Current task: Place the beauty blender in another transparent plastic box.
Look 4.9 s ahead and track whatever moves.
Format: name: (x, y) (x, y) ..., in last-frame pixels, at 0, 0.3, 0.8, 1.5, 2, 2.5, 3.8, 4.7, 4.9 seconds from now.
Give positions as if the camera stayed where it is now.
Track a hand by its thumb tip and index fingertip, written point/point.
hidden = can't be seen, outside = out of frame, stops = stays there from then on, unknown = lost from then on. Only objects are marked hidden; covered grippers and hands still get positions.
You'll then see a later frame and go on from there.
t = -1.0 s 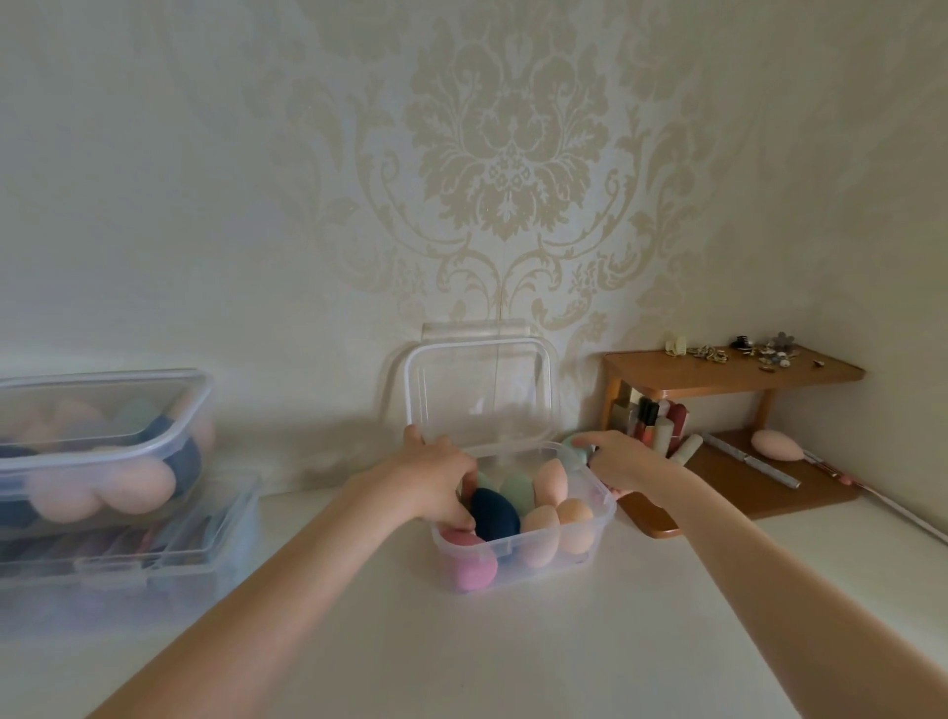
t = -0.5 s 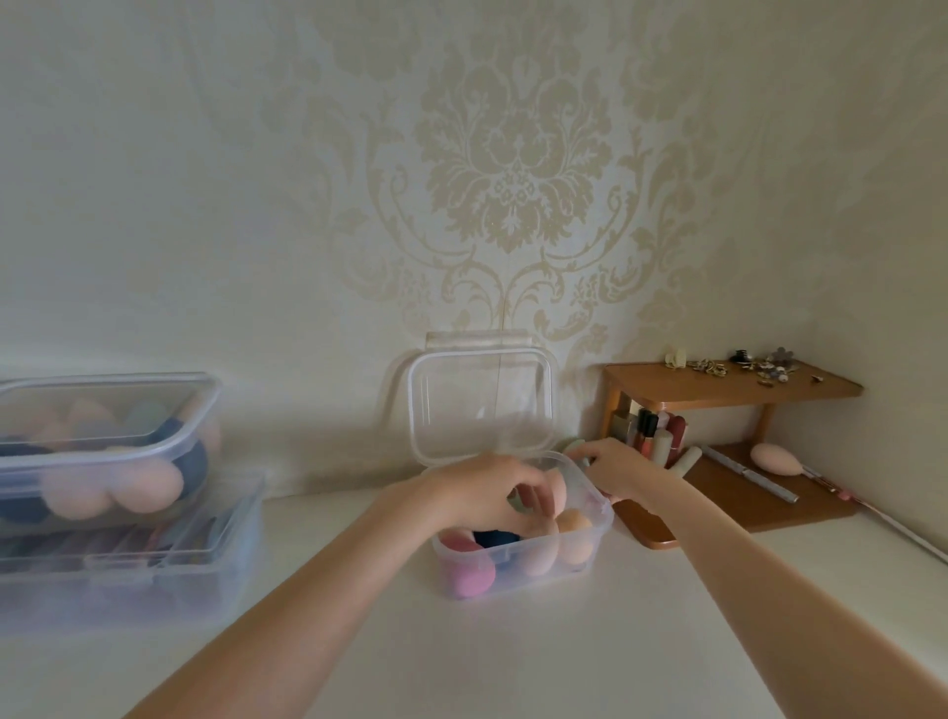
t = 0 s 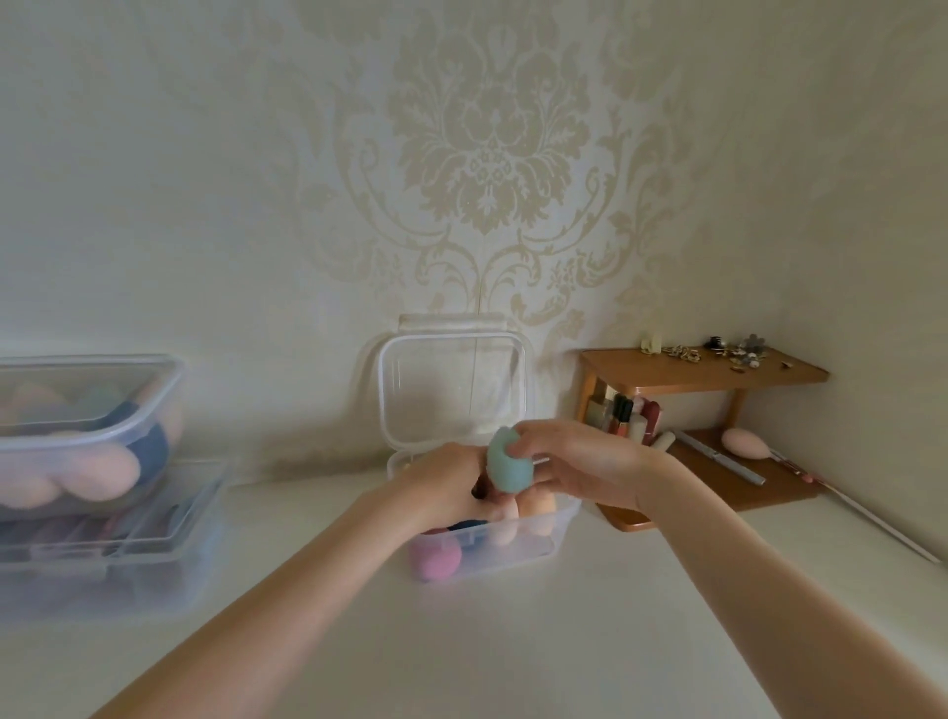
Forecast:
mint green beauty blender: (508, 461) (485, 492) (479, 515) (477, 526) (477, 526) (477, 526) (477, 526) (477, 526) (442, 510)
pale pink beauty blender: (745, 443) (745, 443) (745, 443) (745, 443) (738, 437) (700, 436) (517, 524) (517, 524) (478, 500)
small clear plastic box with hinged lid: (484, 519) (484, 519) (484, 519) (484, 519) (484, 519) (484, 519) (484, 519) (471, 506) (437, 468)
left hand: (510, 499)/(504, 485) (477, 492)/(461, 461) (462, 501)/(443, 482) (492, 461)/(497, 448) (547, 468)/(548, 473) (553, 455)/(558, 461) (396, 338)/(400, 294) (467, 527)/(459, 498) (424, 504)/(415, 481)
right hand: (503, 455)/(484, 462) (465, 478)/(477, 499) (471, 502)/(465, 481) (483, 472)/(482, 490) (729, 434)/(724, 437) (682, 435)/(669, 419) (505, 347)/(501, 297) (511, 523)/(504, 494) (474, 497)/(468, 465)

